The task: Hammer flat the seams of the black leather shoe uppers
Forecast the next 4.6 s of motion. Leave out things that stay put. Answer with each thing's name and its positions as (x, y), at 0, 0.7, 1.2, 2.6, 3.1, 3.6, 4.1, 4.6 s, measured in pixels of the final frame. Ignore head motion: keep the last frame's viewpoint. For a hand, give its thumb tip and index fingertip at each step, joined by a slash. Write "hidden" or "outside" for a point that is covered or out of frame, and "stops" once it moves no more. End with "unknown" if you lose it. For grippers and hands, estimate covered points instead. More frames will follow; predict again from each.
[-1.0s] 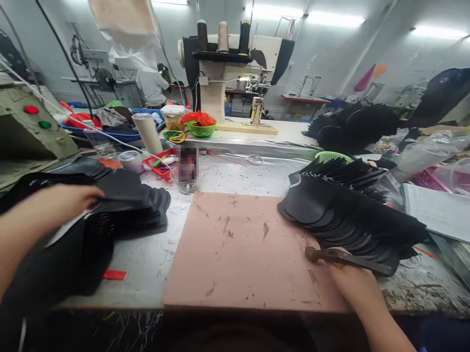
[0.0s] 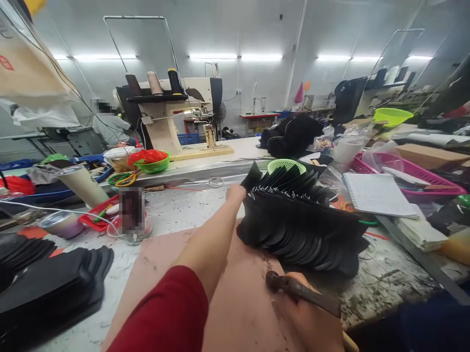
wooden-handled hammer: (301, 291) (319, 300) (278, 286) (265, 282) (256, 306) (245, 324) (238, 334) (233, 341)
black leather shoe upper: (251, 200) outside outside outside outside outside outside outside
left hand: (250, 185)/(244, 183) outside (246, 318)/(249, 306) (236, 324)/(242, 327) (226, 338)/(234, 343) outside outside outside
right hand: (283, 286)/(282, 283) (304, 301)/(297, 298) (275, 290)/(270, 288) (265, 296)/(262, 298) (260, 317)/(253, 316) (250, 330)/(243, 328) (236, 342)/(231, 343) outside

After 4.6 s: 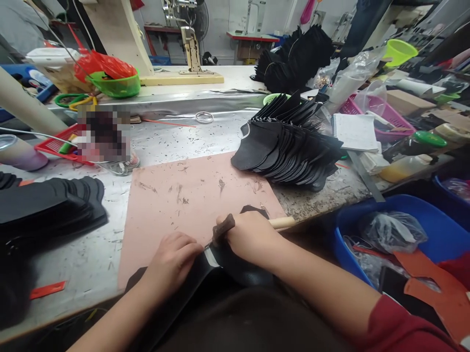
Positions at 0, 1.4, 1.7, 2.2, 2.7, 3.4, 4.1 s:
wooden-handled hammer: (228, 225) (211, 233) (202, 235) (188, 236) (176, 236) (168, 233) (149, 228)
black leather shoe upper: (217, 266) (193, 288) (189, 288) (178, 293) stops
left hand: (196, 248)/(203, 252) (175, 251)/(189, 256) (168, 254)/(180, 258) (156, 255)/(166, 261) (148, 256)/(156, 262) (129, 271)/(148, 268) (125, 279)/(143, 273)
right hand: (229, 232)/(226, 234) (210, 241)/(206, 244) (205, 245)/(200, 247) (189, 246)/(185, 250) (177, 243)/(173, 242) (167, 245)/(165, 247) (150, 240)/(151, 241)

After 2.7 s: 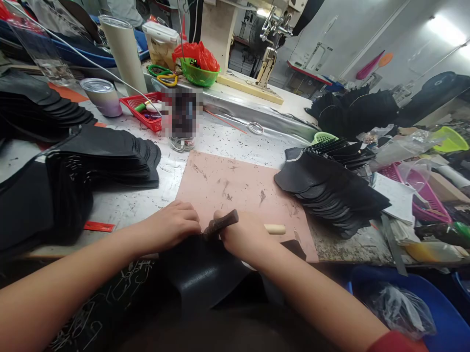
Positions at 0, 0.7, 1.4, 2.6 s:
wooden-handled hammer: (226, 221) (219, 215) (208, 203) (209, 210)
left hand: (195, 228)/(198, 236) (179, 234)/(191, 238) (175, 240)/(186, 241) (169, 244)/(182, 243)
right hand: (227, 227)/(220, 225) (217, 226)/(212, 226) (209, 215)/(205, 216) (206, 218)/(203, 218)

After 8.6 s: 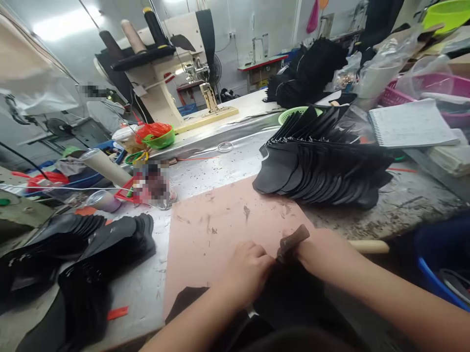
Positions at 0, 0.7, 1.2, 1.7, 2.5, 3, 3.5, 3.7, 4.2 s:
wooden-handled hammer: (296, 241) (289, 250) (281, 256) (271, 263) (267, 266) (255, 273) (255, 261) (254, 276) (246, 272)
black leather shoe upper: (275, 298) (269, 301) (267, 304) (259, 306) (252, 314) (243, 319) (233, 319) (230, 331) (224, 332)
left hand: (269, 265)/(276, 268) (257, 278)/(265, 279) (248, 281)/(258, 284) (239, 287)/(252, 290) (236, 285)/(244, 292) (230, 286)/(240, 293) (223, 288)/(236, 295) (219, 296)/(232, 301) (216, 294)/(229, 301)
right hand: (303, 246)/(295, 248) (290, 250)/(279, 256) (282, 260)/(273, 266) (274, 268)/(266, 272) (266, 269)/(263, 272) (256, 274)/(252, 274) (252, 274)/(250, 273) (252, 282)/(246, 285) (249, 283)/(244, 281)

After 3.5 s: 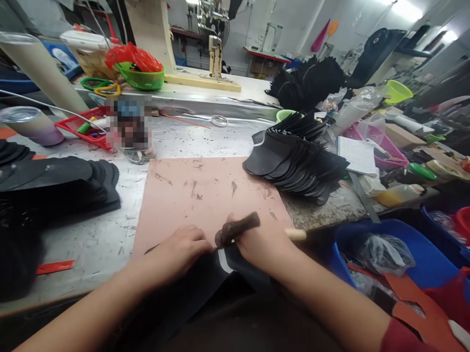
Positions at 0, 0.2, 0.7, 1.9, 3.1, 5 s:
wooden-handled hammer: (241, 227) (236, 240) (230, 236) (210, 241) (167, 231) (289, 203)
black leather shoe upper: (209, 276) (206, 284) (199, 286) (190, 294) (184, 294) outside
left hand: (203, 249)/(213, 256) (198, 255)/(209, 261) (194, 254)/(206, 260) (165, 255)/(180, 262) (130, 279)/(155, 268) (264, 131)/(259, 133)
right hand: (238, 236)/(233, 237) (235, 245)/(227, 247) (232, 244)/(225, 244) (204, 248)/(199, 251) (170, 242)/(169, 245) (283, 201)/(275, 200)

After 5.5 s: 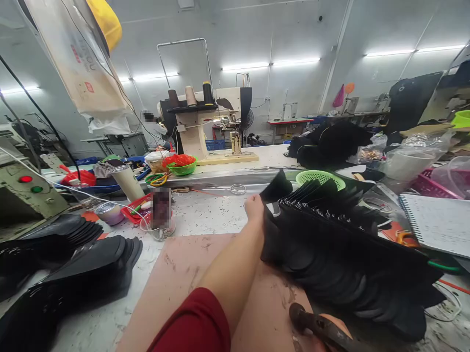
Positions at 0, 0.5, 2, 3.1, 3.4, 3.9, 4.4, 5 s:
wooden-handled hammer: (337, 332) (341, 338) (298, 306) (287, 333) (273, 346) (267, 344) outside outside
black leather shoe upper: (273, 215) (257, 351) outside outside outside outside outside outside
left hand: (266, 191)/(263, 192) outside (263, 334)/(273, 333) outside outside outside outside outside

